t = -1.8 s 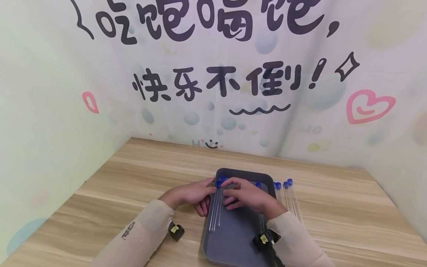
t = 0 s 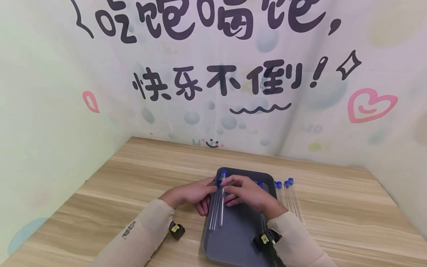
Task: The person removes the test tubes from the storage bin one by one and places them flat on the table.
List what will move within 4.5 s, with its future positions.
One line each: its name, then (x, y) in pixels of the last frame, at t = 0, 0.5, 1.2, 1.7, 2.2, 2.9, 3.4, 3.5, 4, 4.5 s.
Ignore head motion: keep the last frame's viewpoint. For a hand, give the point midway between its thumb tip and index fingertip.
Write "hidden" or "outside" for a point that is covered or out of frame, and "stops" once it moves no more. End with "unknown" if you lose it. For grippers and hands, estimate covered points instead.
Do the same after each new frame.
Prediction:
clear test tube with blue cap: (222, 198) (222, 194) (225, 188) (227, 186) (230, 183) (234, 181) (238, 181) stops
right hand: (222, 186) (222, 184) (223, 181) (224, 179) (226, 175) (230, 173) (234, 172) (235, 172) (235, 174) (236, 176)

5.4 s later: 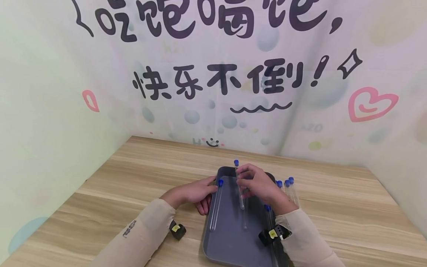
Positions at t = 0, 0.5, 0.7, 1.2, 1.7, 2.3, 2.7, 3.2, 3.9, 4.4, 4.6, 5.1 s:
clear test tube with blue cap: (240, 185) (240, 185) (239, 185) (239, 185) (240, 185) (240, 187) (238, 188) (240, 188) (244, 183) (258, 178) (264, 180) (276, 184)
right hand: (236, 176) (237, 176) (237, 176) (237, 176) (236, 177) (236, 179) (235, 181) (236, 180) (240, 176) (254, 171) (259, 171) (272, 175)

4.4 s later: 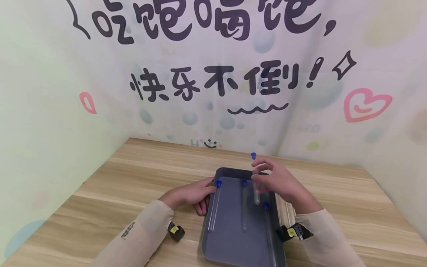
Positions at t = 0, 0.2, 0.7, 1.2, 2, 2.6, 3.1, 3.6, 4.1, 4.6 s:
clear test tube with blue cap: (256, 179) (261, 180) (273, 184) (284, 188) (291, 194) (291, 197) (291, 199) stops
right hand: (251, 172) (256, 172) (269, 176) (279, 178) (286, 186) (286, 189) stops

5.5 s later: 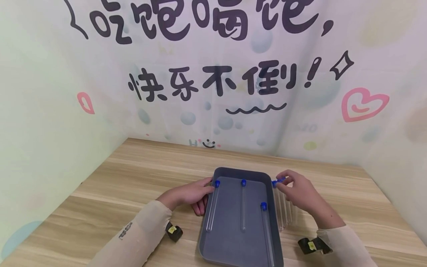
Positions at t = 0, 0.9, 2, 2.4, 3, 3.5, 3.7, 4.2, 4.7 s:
right hand: (275, 182) (247, 176) (224, 182) (221, 186) (219, 190) (217, 193) (216, 193) (216, 194) (214, 197)

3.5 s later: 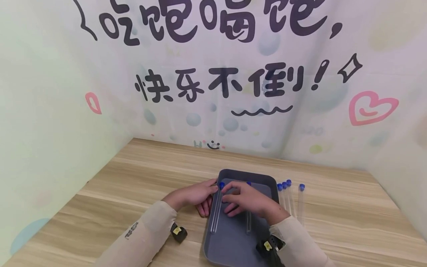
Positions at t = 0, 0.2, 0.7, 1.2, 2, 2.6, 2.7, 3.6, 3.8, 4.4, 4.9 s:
clear test tube with blue cap: (218, 208) (218, 208) (217, 209) (216, 209) (216, 209) (216, 210) (216, 209) (229, 193) (230, 192) (236, 185) (248, 183)
right hand: (222, 195) (221, 195) (221, 196) (219, 199) (217, 202) (218, 202) (218, 201) (227, 188) (227, 187) (232, 181) (244, 180)

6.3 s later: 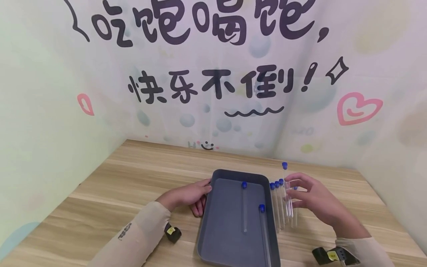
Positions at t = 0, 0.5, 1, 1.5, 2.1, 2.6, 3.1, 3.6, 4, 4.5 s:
clear test tube with blue cap: (288, 190) (296, 193) (300, 196) (300, 201) (301, 203) (300, 204) stops
right hand: (284, 187) (292, 188) (296, 193) (297, 196) (297, 198) (297, 199) (296, 198) (296, 195) (290, 193) (274, 188)

